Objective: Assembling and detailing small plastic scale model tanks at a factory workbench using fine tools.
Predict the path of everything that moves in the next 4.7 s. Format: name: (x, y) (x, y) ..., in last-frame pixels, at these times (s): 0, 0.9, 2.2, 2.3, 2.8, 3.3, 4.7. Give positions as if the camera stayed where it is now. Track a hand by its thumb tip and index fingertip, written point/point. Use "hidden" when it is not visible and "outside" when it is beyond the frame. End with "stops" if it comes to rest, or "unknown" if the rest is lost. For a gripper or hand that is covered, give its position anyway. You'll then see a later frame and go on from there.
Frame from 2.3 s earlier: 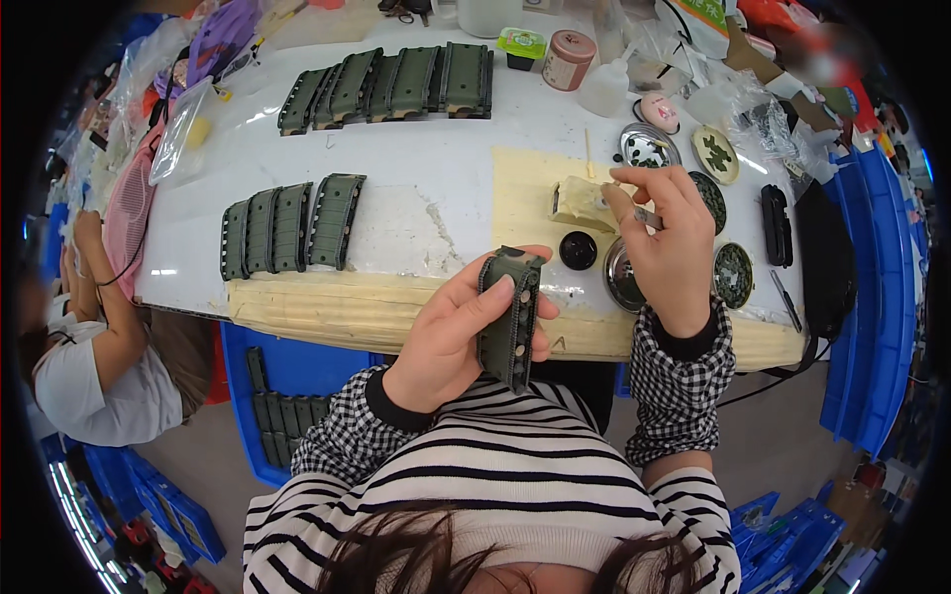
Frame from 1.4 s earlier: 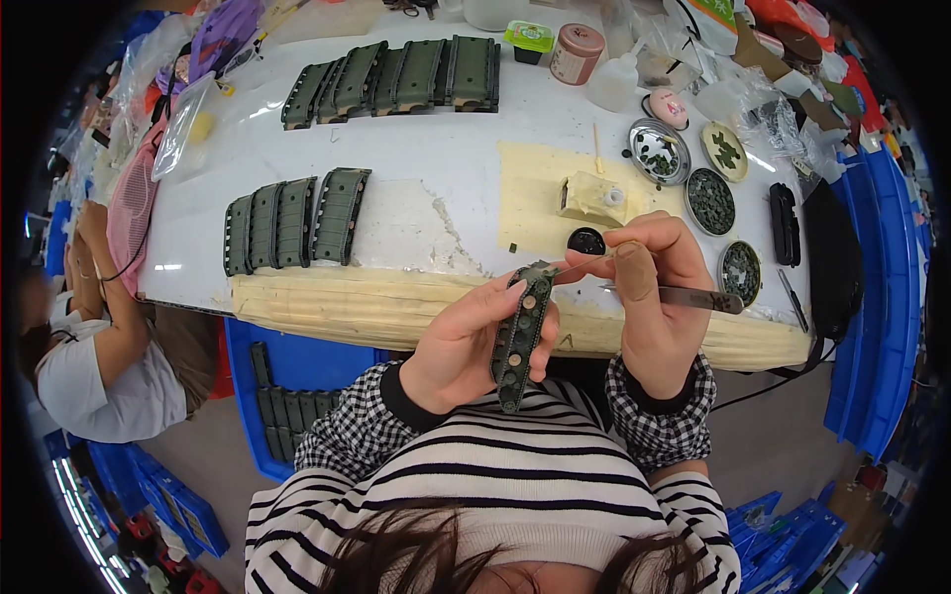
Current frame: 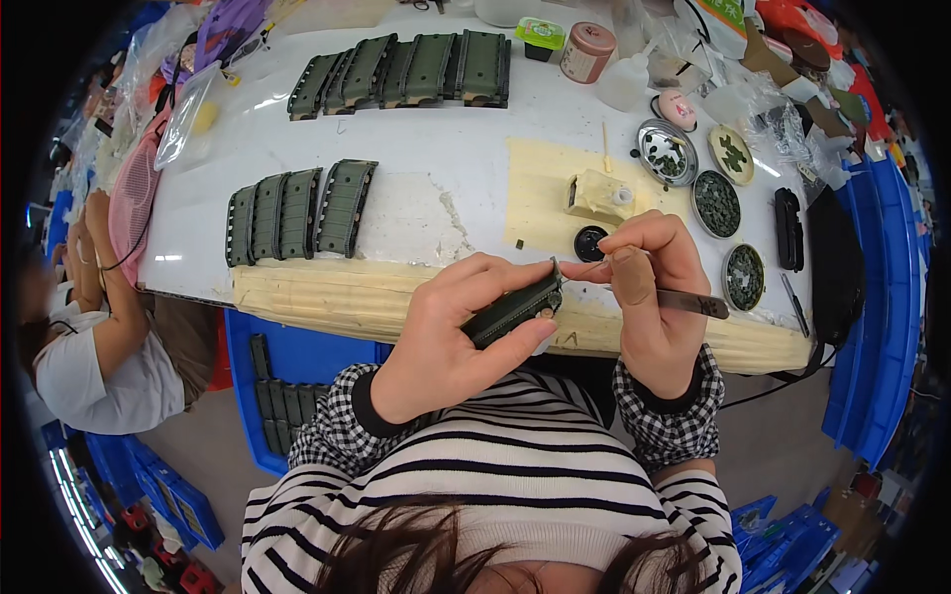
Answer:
green camouflage model tank hull: (514, 309) (522, 286) (501, 309) (435, 260) (428, 204) (384, 209) (304, 270)
pair of green model tank hulls: (322, 209) (322, 209) (322, 209) (322, 209) (322, 209) (322, 209) (255, 248)
metal tweezers: (672, 300) (679, 271) (693, 383) (715, 377) (543, 420) hidden hidden
crumpled white tissue: hidden (548, 329) (522, 361) (484, 359) (484, 359) (499, 342) (789, 308)
left hand: (535, 329)/(547, 267) (480, 286)/(532, 252) (484, 322)/(511, 237) (464, 280)/(422, 197) (464, 218)/(409, 171) (399, 220)/(375, 197) (314, 299)/(266, 253)
right hand: (619, 254)/(606, 243) (639, 218)/(646, 182) (612, 345)/(656, 280) (647, 323)/(685, 267) (558, 399)/(521, 361) (515, 357)/(501, 342) (809, 300)/(816, 284)

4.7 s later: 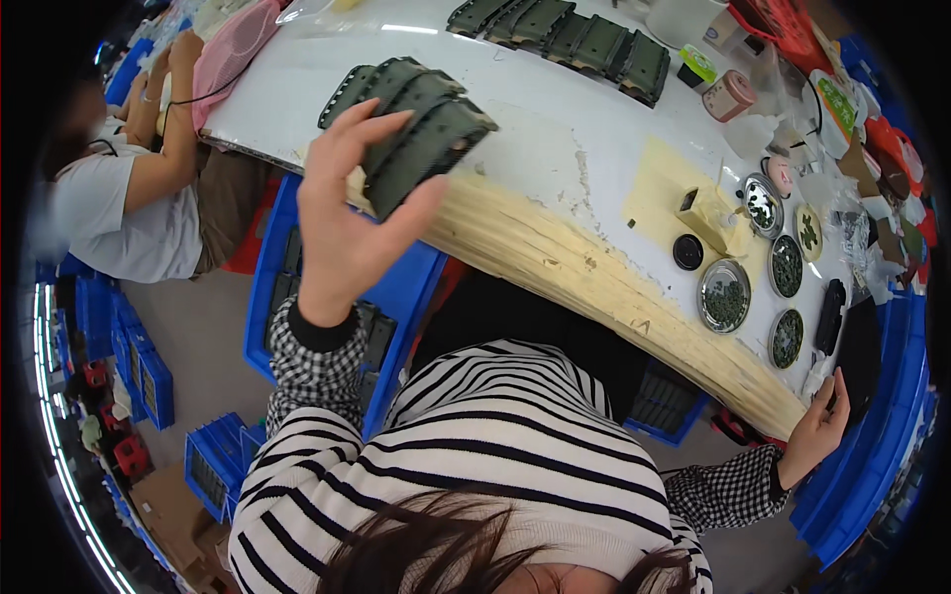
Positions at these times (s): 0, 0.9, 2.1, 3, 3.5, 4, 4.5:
three green model tank hulls: hidden hidden hidden hidden hidden (210, 217) (568, 126)
left hand: (425, 186)/(399, 120) (348, 269)/(318, 242) (388, 214)/(366, 196) (378, 216)/(364, 198) (382, 218)/(359, 195) (191, 226)/(201, 197) (507, 69)/(579, 94)
right hand: (831, 383)/(839, 373) (842, 377)/(848, 365) (843, 394)/(849, 382) (837, 388)/(842, 375) (836, 387)/(841, 375) (844, 386)/(849, 370) (833, 416)/(837, 397)

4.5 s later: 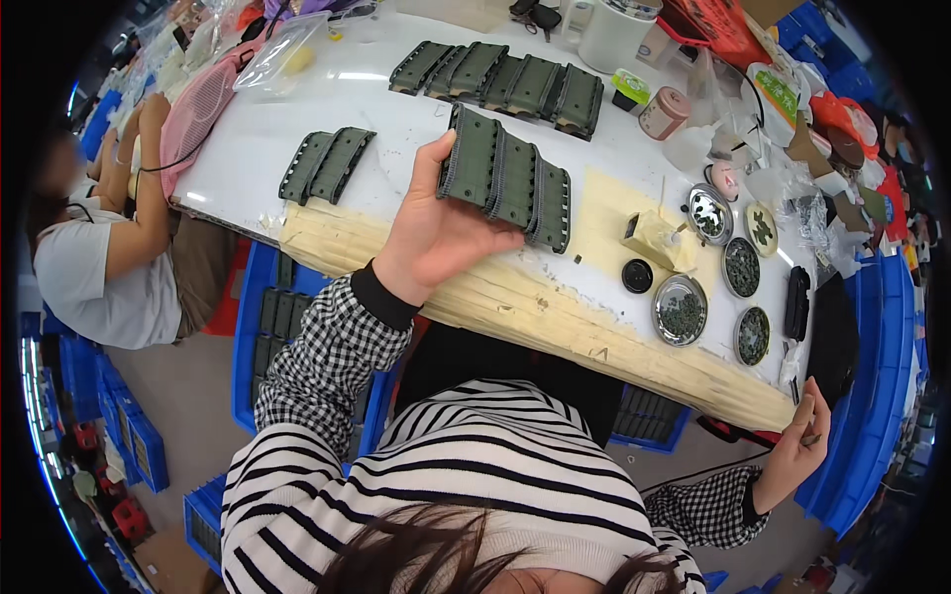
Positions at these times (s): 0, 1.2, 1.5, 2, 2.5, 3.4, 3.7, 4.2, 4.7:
metal tweezers: (810, 431) hidden hidden (755, 388) (745, 384) hidden hidden hidden hidden
three green model tank hulls: (505, 178) (515, 185) (511, 182) (486, 177) (516, 169) stops
left hand: (445, 130)/(515, 143) (532, 226)/(496, 130) (554, 249)/(536, 151) (452, 227)/(519, 150) (476, 162)/(548, 179) (299, 269)/(279, 251) (328, 236)/(320, 217) (312, 237)/(289, 231) (285, 292)/(274, 288)
right hand: (810, 398)/(812, 380) (776, 356)/(783, 330) (748, 340)/(754, 301) (727, 340)/(737, 298) (722, 339)/(727, 303) (729, 358)/(729, 330) (723, 361)/(729, 334) (722, 366)/(729, 338) (699, 349)/(690, 319)

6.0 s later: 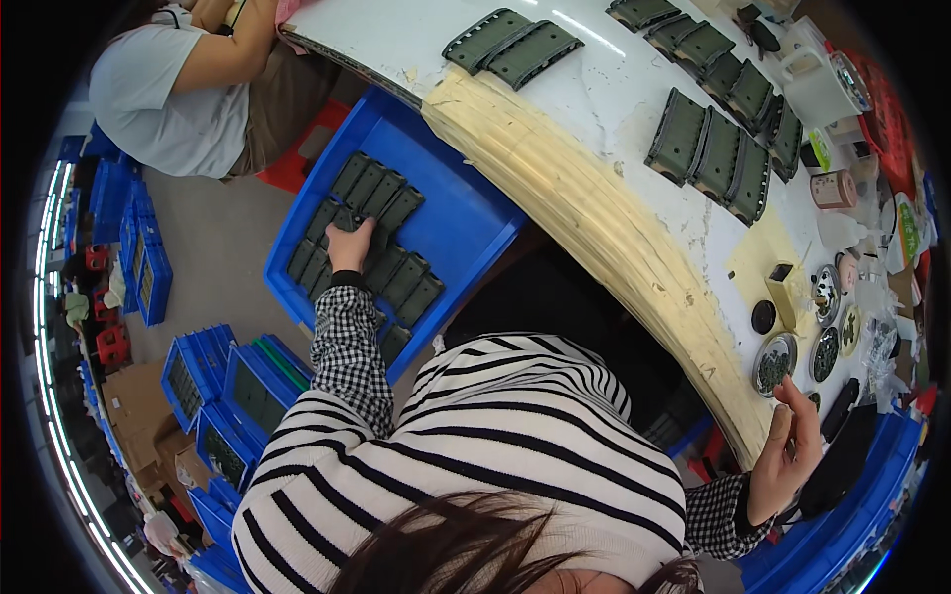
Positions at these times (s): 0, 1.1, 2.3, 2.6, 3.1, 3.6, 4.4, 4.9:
metal tweezers: hidden hidden (742, 428) (789, 458) (790, 410) (798, 416) (785, 415) (785, 413)
green camouflage model tank hull: (351, 221) (729, 145) stops
green camouflage model tank hull: (346, 217) (740, 133) (737, 327) (710, 281) (727, 303) (736, 328) (729, 362) (728, 361)
left hand: (369, 219)/(325, 225) (709, 133)/(779, 138) (736, 337)/(763, 288) (719, 266)/(729, 255) (744, 294)/(743, 247) (743, 311)/(741, 325) (744, 314)/(727, 345) (742, 313)/(724, 345)
right hand: (782, 405)/(789, 379) (761, 422)/(778, 400) (716, 385)/(724, 376) (825, 483)/(784, 417) (778, 379)/(783, 373) (781, 383)/(788, 375) (752, 391)/(767, 364) (753, 384)/(764, 359)

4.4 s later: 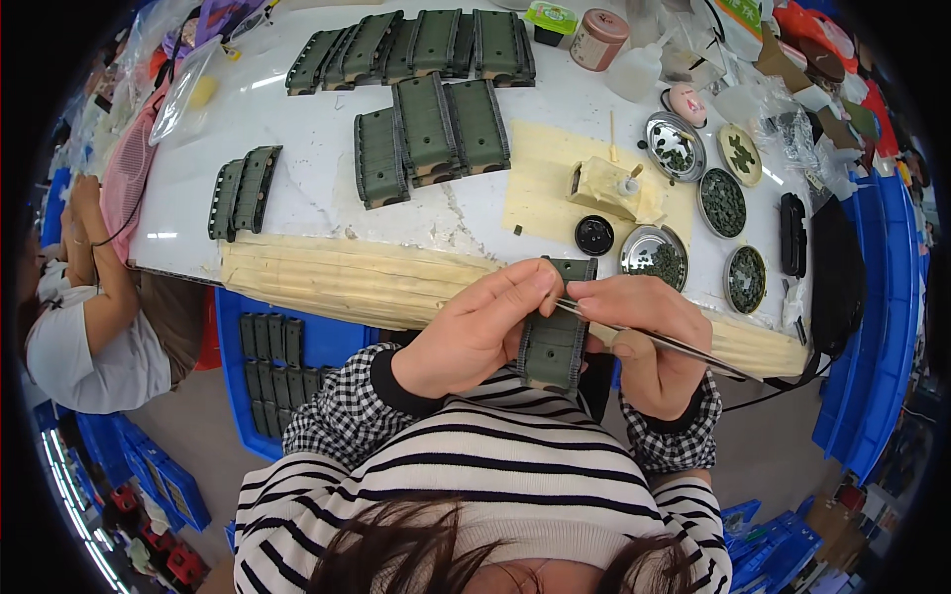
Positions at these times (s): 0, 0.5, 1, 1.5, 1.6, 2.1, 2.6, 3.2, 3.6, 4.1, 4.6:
metal tweezers: (657, 340) (654, 338) (686, 276) (667, 265) (670, 268) (668, 268) (685, 305) (646, 324) (645, 338) (639, 376) (638, 375)
green camouflage model tank hull: (556, 324) (554, 324) (501, 266) (479, 261) (480, 259) (480, 256) (481, 256) (486, 263) (489, 263) stops
left hand: (538, 266)/(546, 307) (535, 267)/(541, 310) (516, 290)/(487, 192) (492, 260)/(484, 201) (479, 248)/(484, 200) (479, 245)/(486, 202) (479, 247)/(486, 209) (487, 253)/(492, 214) (489, 259)/(492, 214) (488, 271)/(495, 208) (492, 271)/(493, 211)
right hand: (587, 345)/(588, 304) (584, 337)/(580, 301) (643, 251)/(631, 243) (621, 244)/(618, 233) (623, 249)/(614, 240) (620, 246)/(616, 239) (635, 280)/(623, 272) (598, 307)/(580, 289) (589, 313)/(578, 297) (583, 349)/(585, 322) (584, 348)/(589, 319)

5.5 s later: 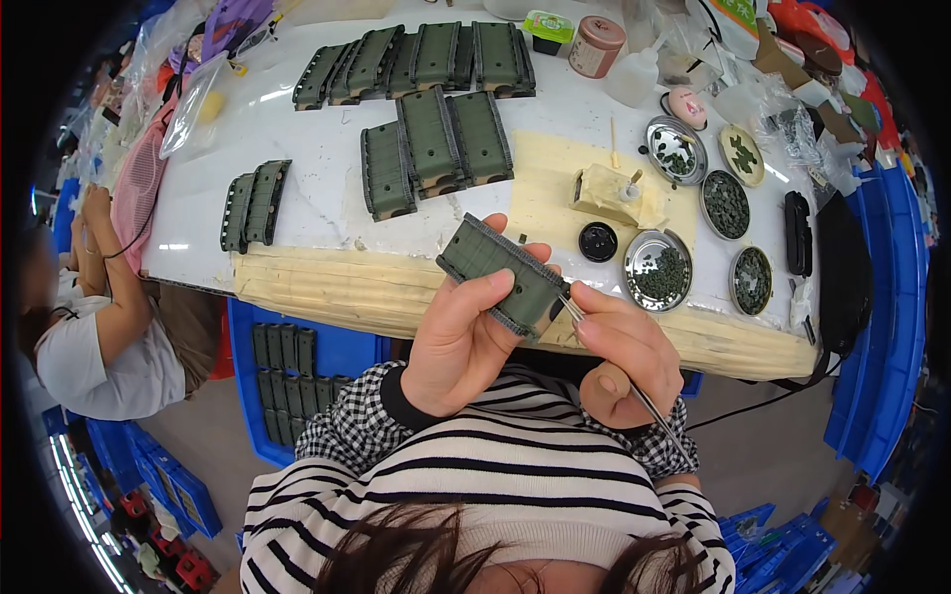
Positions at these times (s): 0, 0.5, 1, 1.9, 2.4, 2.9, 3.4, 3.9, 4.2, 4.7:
metal tweezers: (627, 379) (623, 378) (643, 378) (705, 287) (718, 327) (676, 328) (670, 313) (697, 287) (667, 275) (701, 332)
green camouflage model tank hull: (502, 275) (500, 276) (498, 275) (518, 281) (544, 296) (564, 319) (565, 323) (530, 267) (500, 252) (503, 256)
left hand: (499, 277)/(503, 219) (498, 278)/(496, 218) (494, 275)/(491, 218) (519, 279)/(516, 222) (528, 270)/(557, 287) (547, 275)/(561, 313) (544, 272)/(560, 316) (513, 272)/(498, 183) (485, 258)/(460, 170) (476, 246)/(475, 192)
right hand: (577, 358)/(585, 319) (583, 350)/(587, 315) (613, 355)/(605, 323) (672, 265)/(669, 259) (670, 307)/(666, 283) (625, 327)/(605, 302) (638, 305)/(601, 298) (661, 259)/(638, 257) (624, 254)/(617, 249) (657, 306)/(627, 299)

